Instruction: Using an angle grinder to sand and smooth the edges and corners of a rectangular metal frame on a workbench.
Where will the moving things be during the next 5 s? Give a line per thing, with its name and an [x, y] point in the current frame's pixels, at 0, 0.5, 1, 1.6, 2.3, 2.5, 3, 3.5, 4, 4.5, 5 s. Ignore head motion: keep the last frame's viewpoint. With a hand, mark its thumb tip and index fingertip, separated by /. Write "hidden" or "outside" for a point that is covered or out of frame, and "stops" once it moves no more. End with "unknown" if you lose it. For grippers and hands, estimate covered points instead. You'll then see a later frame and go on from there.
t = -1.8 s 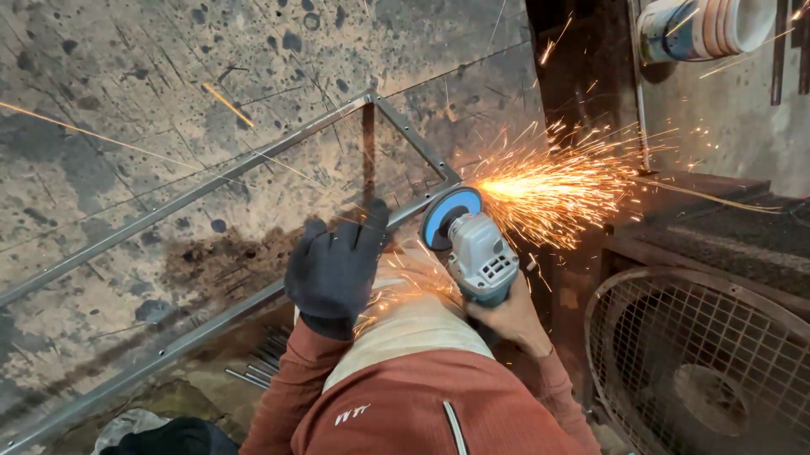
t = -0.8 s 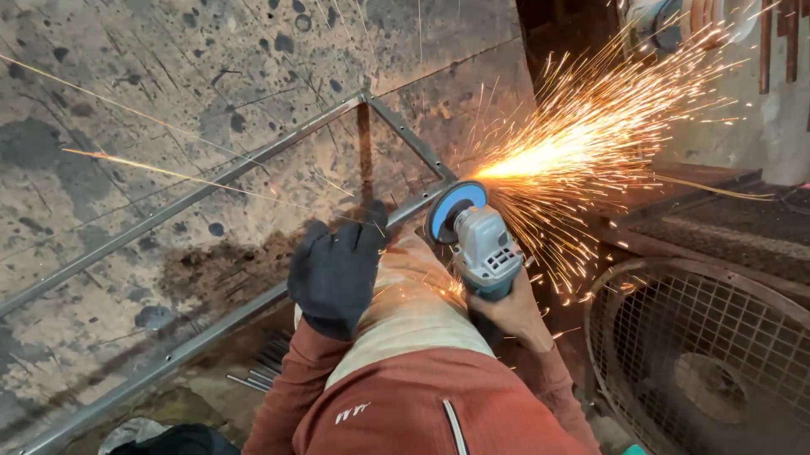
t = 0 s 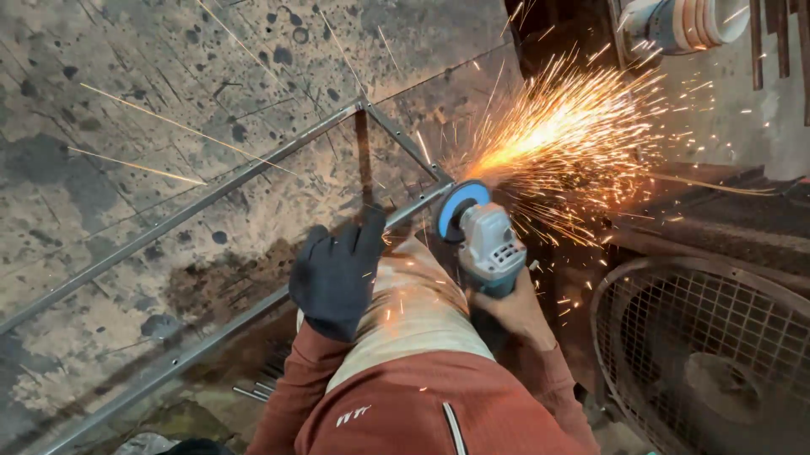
teal and silver angle grinder with blue disc: [490, 248] [489, 247] [488, 252] [485, 253] [487, 248] [485, 259] [493, 252] [491, 252] [487, 254] [492, 248] [552, 161]
rectangular metal frame: [240, 321] [241, 322] [244, 319] [243, 318] [245, 320] [243, 321] [245, 327] [246, 332] [246, 332] [239, 332] [177, 291]
left hand: [362, 238]/[374, 204] [374, 234]/[371, 205] [379, 233]/[377, 206] [378, 234]/[374, 209] [382, 239]/[384, 207] [378, 236]/[379, 203] [387, 236]/[381, 208] [391, 239]/[385, 212] [387, 245]/[384, 211] [378, 235]/[378, 208] [345, 193]/[317, 182]
right hand: [473, 295]/[497, 261] [470, 298]/[481, 266] [474, 304]/[497, 263] [471, 302]/[497, 263] [469, 300]/[489, 261] [471, 310]/[499, 271] [478, 304]/[500, 264] [475, 304]/[503, 260] [474, 307]/[498, 261] [477, 301]/[503, 256] [515, 209]/[520, 170]

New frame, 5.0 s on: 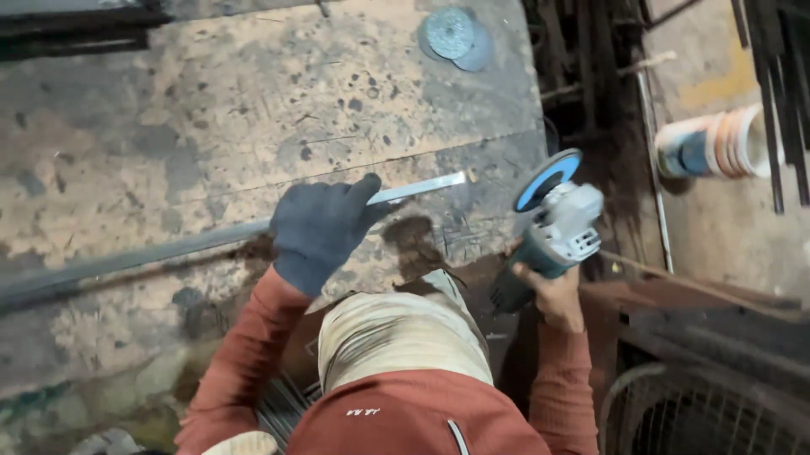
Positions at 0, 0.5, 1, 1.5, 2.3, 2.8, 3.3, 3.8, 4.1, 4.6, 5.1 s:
teal and silver angle grinder with blue disc: [554, 235] [516, 180] [488, 190] [487, 191] [489, 190] [485, 188] [481, 193] [480, 181] [482, 182] [481, 191] [479, 190]
rectangular metal frame: [228, 235] [233, 215] [242, 217] [238, 216] [245, 217] [242, 217] stops
left hand: [384, 202]/[367, 186] [387, 187]/[356, 184] [391, 173]/[362, 172] [392, 177]/[362, 175] [393, 175]/[364, 175] [388, 177]/[364, 176] [386, 183]/[360, 180] [386, 183]/[360, 188] [382, 182]/[358, 182] stops
right hand: [515, 268]/[526, 238] [505, 222]/[494, 193] [497, 224]/[471, 200] [500, 223]/[471, 204] [503, 225]/[471, 201] [500, 224]/[470, 200] [497, 227]/[467, 204] [491, 211]/[468, 193] [498, 217]/[471, 200] [500, 225]/[463, 201] [497, 224]/[465, 202]

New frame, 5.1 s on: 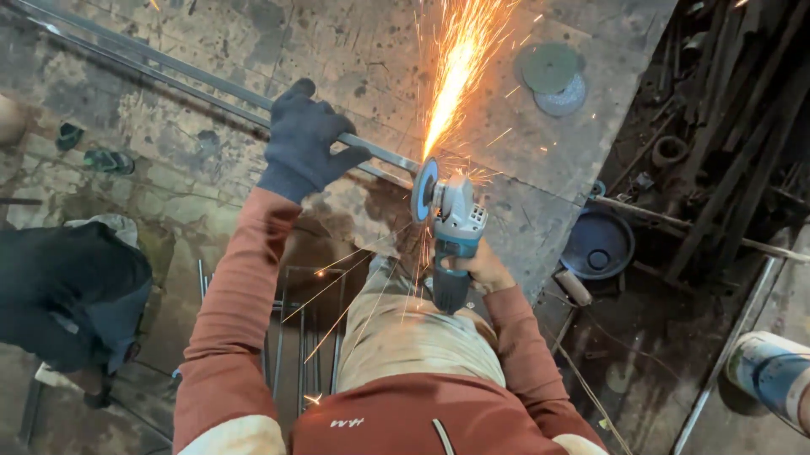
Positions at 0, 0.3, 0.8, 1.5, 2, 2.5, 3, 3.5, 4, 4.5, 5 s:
teal and silver angle grinder with blue disc: [456, 230] [460, 224] [458, 217] [459, 217] [460, 211] [453, 222] [456, 227] [453, 232] [451, 234] [460, 240] [466, 240]
rectangular metal frame: [235, 91] [238, 90] [240, 87] [242, 93] [240, 88] [242, 81] [250, 83] [248, 64] [263, 67] [265, 65] [269, 60]
left hand: [368, 151]/[348, 134] [366, 152]/[346, 139] [366, 151]/[349, 134] [365, 155]/[349, 134] [370, 152]/[350, 134] [371, 154]/[349, 134] [379, 150]/[356, 130] [391, 135]/[376, 116] [404, 141]/[383, 122] [402, 145]/[381, 123] [399, 133]/[399, 112]
right hand: [445, 267]/[438, 231] [450, 257]/[443, 227] [444, 251]/[442, 218] [447, 249]/[442, 219] [447, 246]/[443, 215] [443, 249]/[436, 225] [445, 255]/[436, 229] [427, 258]/[433, 233] [420, 258]/[427, 233] [436, 261]/[443, 230] [433, 254]/[445, 235]

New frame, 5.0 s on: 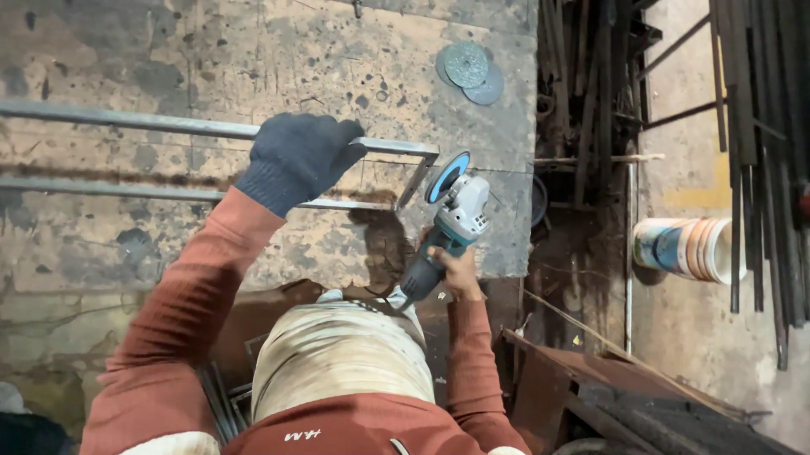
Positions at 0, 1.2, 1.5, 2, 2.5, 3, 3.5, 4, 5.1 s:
teal and silver angle grinder with blue disc: [452, 226] [442, 245] [446, 244] [457, 251] [469, 252] [457, 260] [465, 274] [461, 252] [490, 288]
rectangular metal frame: [218, 129] [208, 149] [209, 156] [213, 168] [213, 177] [216, 179] [215, 194] [244, 165] [228, 234]
left hand: [365, 149]/[355, 132] [362, 175]/[341, 161] [359, 182]/[343, 164] [355, 188]/[342, 167] [355, 201]/[343, 178] [351, 205]/[341, 184] [354, 213]/[352, 191] [374, 187]/[369, 166] [372, 255]/[360, 244]
right hand: [429, 251]/[431, 231] [403, 269]/[417, 251] [411, 266]/[431, 257] [420, 276]/[441, 263] [434, 281]/[448, 268] [428, 293]/[448, 272] [436, 308]/[459, 284] [432, 272]/[452, 258] [468, 315]/[491, 288]

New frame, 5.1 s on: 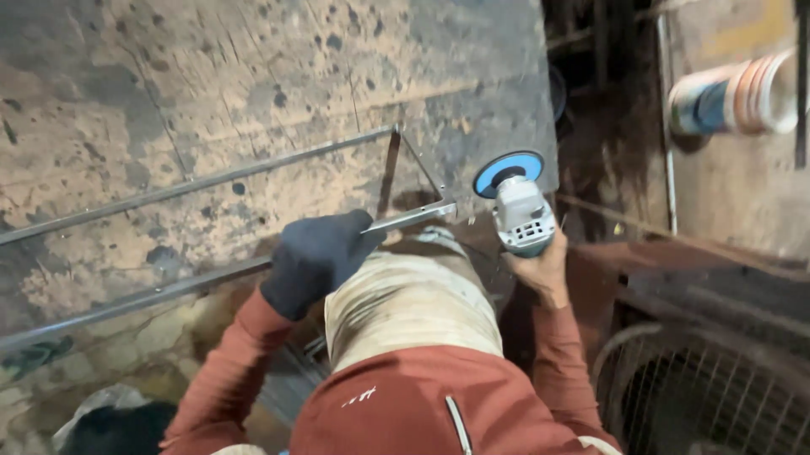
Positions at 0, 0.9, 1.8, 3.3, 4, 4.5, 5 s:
teal and silver angle grinder with blue disc: [520, 211] [498, 264] [492, 263] [503, 260] [508, 291] [499, 278] [468, 257]
rectangular metal frame: [228, 273] [252, 301] [249, 305] [252, 305] [261, 291] [264, 293] [222, 238]
left hand: [384, 235]/[367, 226] [396, 256]/[387, 250] [390, 258]/[383, 253] [391, 263]/[384, 256] [392, 257]/[376, 261] [400, 252]/[377, 252] [375, 191]/[336, 194]
right hand: [504, 246]/[521, 211] [493, 301]/[503, 266] [492, 301]/[501, 267] [506, 284]/[494, 267] [503, 331]/[495, 298] [490, 322]/[493, 277] [467, 299]/[471, 263]

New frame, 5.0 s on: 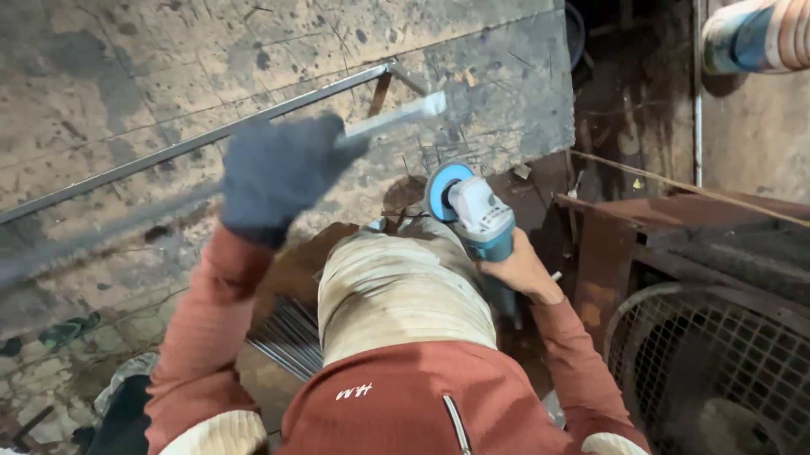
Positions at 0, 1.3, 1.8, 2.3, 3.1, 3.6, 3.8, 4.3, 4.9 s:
teal and silver angle grinder with blue disc: [480, 221] [343, 105] [336, 90] [341, 84] [342, 96] [348, 97] [350, 92] [339, 105] [346, 87]
rectangular metal frame: [202, 193] [63, 47] [90, 60] [101, 62] [103, 49] [111, 55] [113, 56] [106, 52] [129, 80]
left hand: [365, 143]/[325, 148] [282, 40]/[253, 31] [282, 62]/[262, 62] [289, 67]/[268, 62] [292, 60]/[273, 47] [292, 63]/[275, 56] [293, 66]/[275, 58] [293, 61]/[275, 51] [298, 82]/[280, 77]
right hand: [477, 264]/[483, 227] [324, 136]/[352, 121] [314, 121]/[357, 113] [321, 117]/[354, 104] [322, 127]/[352, 114] [326, 127]/[362, 109] [328, 124]/[350, 111] [317, 137]/[345, 132] [323, 115]/[352, 105]

